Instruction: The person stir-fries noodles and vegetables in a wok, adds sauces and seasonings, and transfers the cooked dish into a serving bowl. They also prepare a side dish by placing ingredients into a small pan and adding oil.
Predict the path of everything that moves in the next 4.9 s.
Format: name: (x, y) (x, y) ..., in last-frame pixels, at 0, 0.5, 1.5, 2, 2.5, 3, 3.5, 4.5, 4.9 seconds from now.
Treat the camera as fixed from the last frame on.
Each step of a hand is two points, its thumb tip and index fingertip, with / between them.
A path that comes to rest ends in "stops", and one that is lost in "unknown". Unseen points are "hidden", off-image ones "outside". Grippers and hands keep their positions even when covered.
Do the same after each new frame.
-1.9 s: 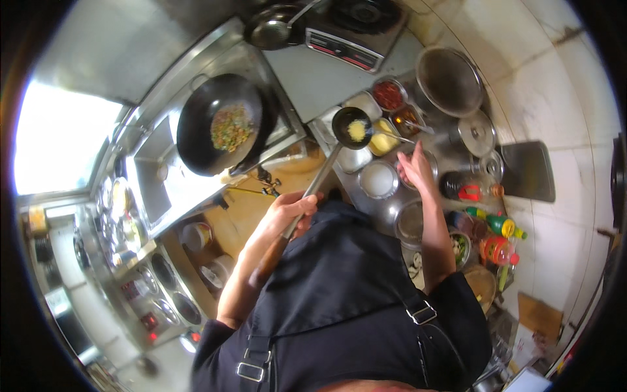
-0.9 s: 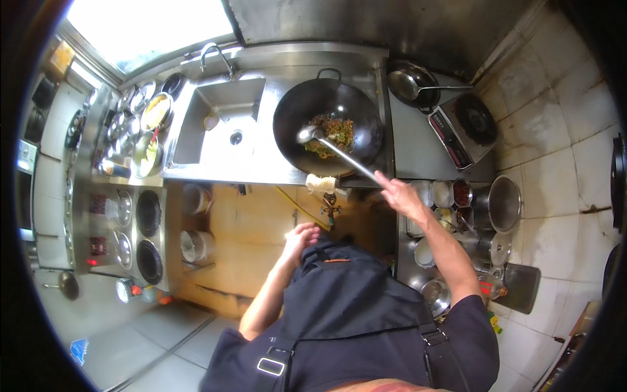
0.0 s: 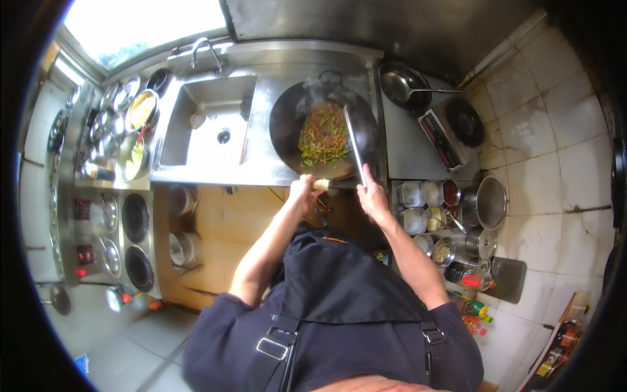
long steel ladle: (354, 145) (360, 167) (339, 156) (359, 169) (351, 175) (361, 169) (345, 157) (230, 119) (266, 118)
left hand: (314, 178)/(315, 179) (315, 179)/(315, 180) (314, 178)/(315, 179) (315, 177)/(316, 180) (313, 176)/(315, 178) (317, 178)/(319, 179) (283, 204)/(286, 204) (176, 172)/(177, 168) (200, 117)/(204, 113)
right hand: (361, 188)/(367, 166) (387, 216)/(388, 191) (360, 195)/(361, 170) (390, 220)/(390, 196) (378, 217)/(378, 194) (381, 214)/(380, 199) (360, 190)/(362, 174) (225, 123)/(220, 126) (256, 152)/(255, 136)

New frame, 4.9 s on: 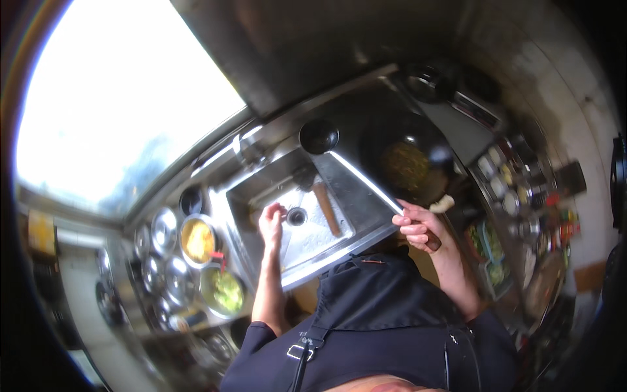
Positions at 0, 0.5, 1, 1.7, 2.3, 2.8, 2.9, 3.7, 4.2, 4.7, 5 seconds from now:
long steel ladle: (359, 175) (457, 198) (435, 186) (434, 166) (429, 170) (429, 170) (429, 170) hidden hidden hidden hidden
steel cleaver: hidden hidden hidden hidden (565, 288) (562, 296) (560, 294) (538, 300) (549, 291) (543, 284) (543, 284)
pile of sausage slices: hidden hidden hidden hidden (545, 286) (545, 286) (545, 286) (544, 288) (548, 257) (541, 297) (494, 358)
left hand: (278, 211)/(279, 205) (263, 161)/(258, 160) (304, 171)/(300, 162) (373, 354)/(370, 352) (344, 318)/(346, 318) (459, 292)/(457, 288) (500, 292)/(499, 287) (544, 294)/(549, 292) (555, 255)/(556, 259) (550, 297)/(547, 303) (503, 363)/(493, 370)
right hand: (408, 210)/(391, 198) (465, 243)/(473, 219) (456, 229)/(457, 208) (457, 203)/(453, 190) (495, 286)/(499, 275) (541, 309)/(546, 306) (542, 307)/(546, 305) (529, 300)/(525, 301) (542, 292)/(545, 294) (514, 317)/(515, 321) (432, 355)/(424, 356)

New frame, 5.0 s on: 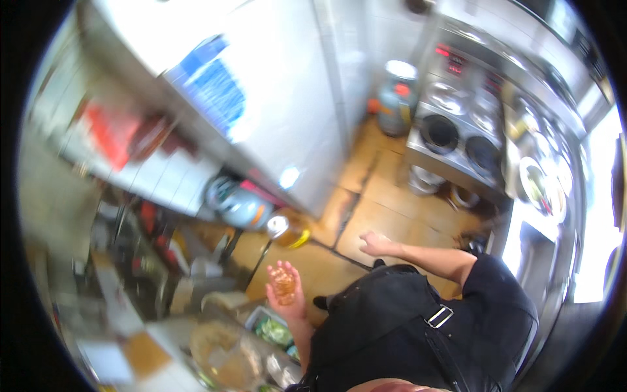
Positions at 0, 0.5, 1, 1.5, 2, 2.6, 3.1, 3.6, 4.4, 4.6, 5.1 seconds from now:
pile of sausage slices: (283, 285) (367, 157) (379, 95) (401, 98) (437, 88) (469, 96) (453, 100) (434, 103) (423, 89) stops
hinged steel cooker lid: (447, 97) (447, 97) (447, 97) (454, 94) (470, 84) stops
pair of wooden chopsticks: hidden (523, 162) (523, 162) (523, 162) (523, 162) (523, 160) (498, 114) (461, 103) (456, 108) (459, 110) (463, 112)
left hand: (267, 286)/(270, 269) (356, 140)/(373, 135) (371, 80)/(384, 83) (398, 81)/(406, 89) (436, 73)/(442, 82) (469, 78)/(473, 90) (449, 83)/(456, 91) (429, 85)/(433, 96) (417, 73)/(422, 85) stops
right hand: (360, 250)/(361, 241) (414, 193)/(415, 190) (432, 117)/(434, 108) (453, 96)/(453, 87) (508, 138)/(513, 137) (515, 171)/(517, 165) (496, 113)/(497, 112) (458, 100)/(458, 102) (451, 104)/(452, 107) (456, 105)/(456, 108) (459, 109)/(459, 111)

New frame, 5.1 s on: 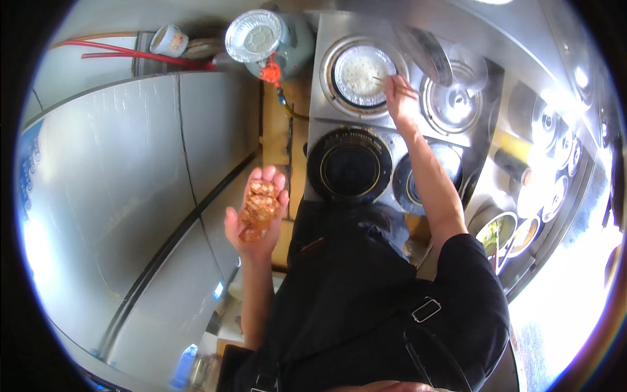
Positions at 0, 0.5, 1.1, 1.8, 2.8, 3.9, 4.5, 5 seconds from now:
pile of sausage slices: (259, 209) (254, 205) (252, 204) (258, 202) (258, 204) (265, 212) (305, 239) (289, 251)
pair of wooden chopsticks: (396, 85) (378, 86) (384, 80) (383, 98) (380, 78) (411, 117) (421, 112) (421, 112)
yellow oil squeeze bottle: (517, 148) (517, 148) (517, 148) (517, 148) (517, 148) (517, 148) (517, 144) (484, 148)
left hand: (224, 212)/(256, 169) (222, 207)/(252, 168) (220, 204)/(251, 167) (229, 201)/(259, 166) (230, 201)/(259, 167) (238, 212)/(268, 175) (281, 241)/(308, 198) (266, 256)/(290, 213)
right hand: (385, 79)/(386, 79) (367, 81)/(369, 82) (375, 68)/(377, 72) (371, 89)/(371, 88) (367, 72)/(370, 74) (411, 107)/(408, 97) (496, 127)/(502, 138) (467, 133)/(493, 125)

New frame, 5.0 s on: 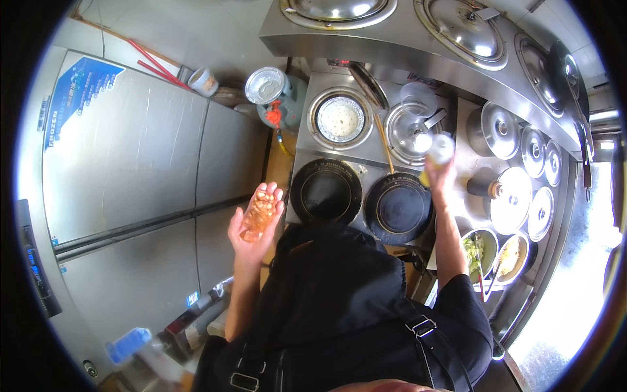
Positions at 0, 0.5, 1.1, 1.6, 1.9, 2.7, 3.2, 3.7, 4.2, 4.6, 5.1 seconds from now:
pile of sausage slices: (258, 215) (235, 217) (226, 211) (230, 211) (232, 211) (301, 137) (343, 119) stops
yellow oil squeeze bottle: (437, 159) (353, 138) (370, 119) (355, 118) (360, 127) (423, 190) stops
left hand: (239, 207)/(264, 185) (215, 213)/(235, 191) (209, 210)/(225, 189) (212, 209)/(230, 188) (213, 208)/(232, 189) (294, 123)/(311, 121) (332, 109)/(336, 101) (328, 123)/(331, 117) (333, 125)/(337, 119) (330, 131)/(334, 125) (329, 128)/(332, 126)
right hand: (426, 156)/(450, 146) (358, 150)/(362, 135) (374, 128)/(378, 121) (360, 129)/(365, 120) (364, 141)/(370, 130) (409, 205)/(428, 210) (350, 174)/(353, 166) (337, 129)/(338, 114) (344, 130)/(344, 122) (345, 134)/(346, 130) (347, 131)/(348, 125)

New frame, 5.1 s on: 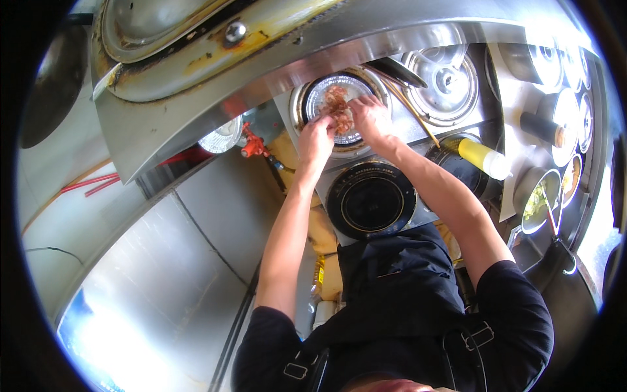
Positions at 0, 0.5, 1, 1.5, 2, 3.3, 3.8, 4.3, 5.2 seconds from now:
brown egg: hidden hidden hidden hidden hidden hidden hidden (382, 112) (363, 100)
left hand: (330, 127)/(332, 122) (326, 111)/(326, 100) (334, 121)/(335, 110) (330, 142)/(332, 131) (304, 231)/(326, 209) (323, 248)/(320, 248) (319, 251)/(315, 252) (316, 293)/(313, 293) (315, 296)/(314, 292)
right hand: (354, 116)/(350, 107) (341, 121)/(335, 109) (347, 117)/(340, 107) (367, 141)/(355, 132) (411, 175)/(374, 175) unknown

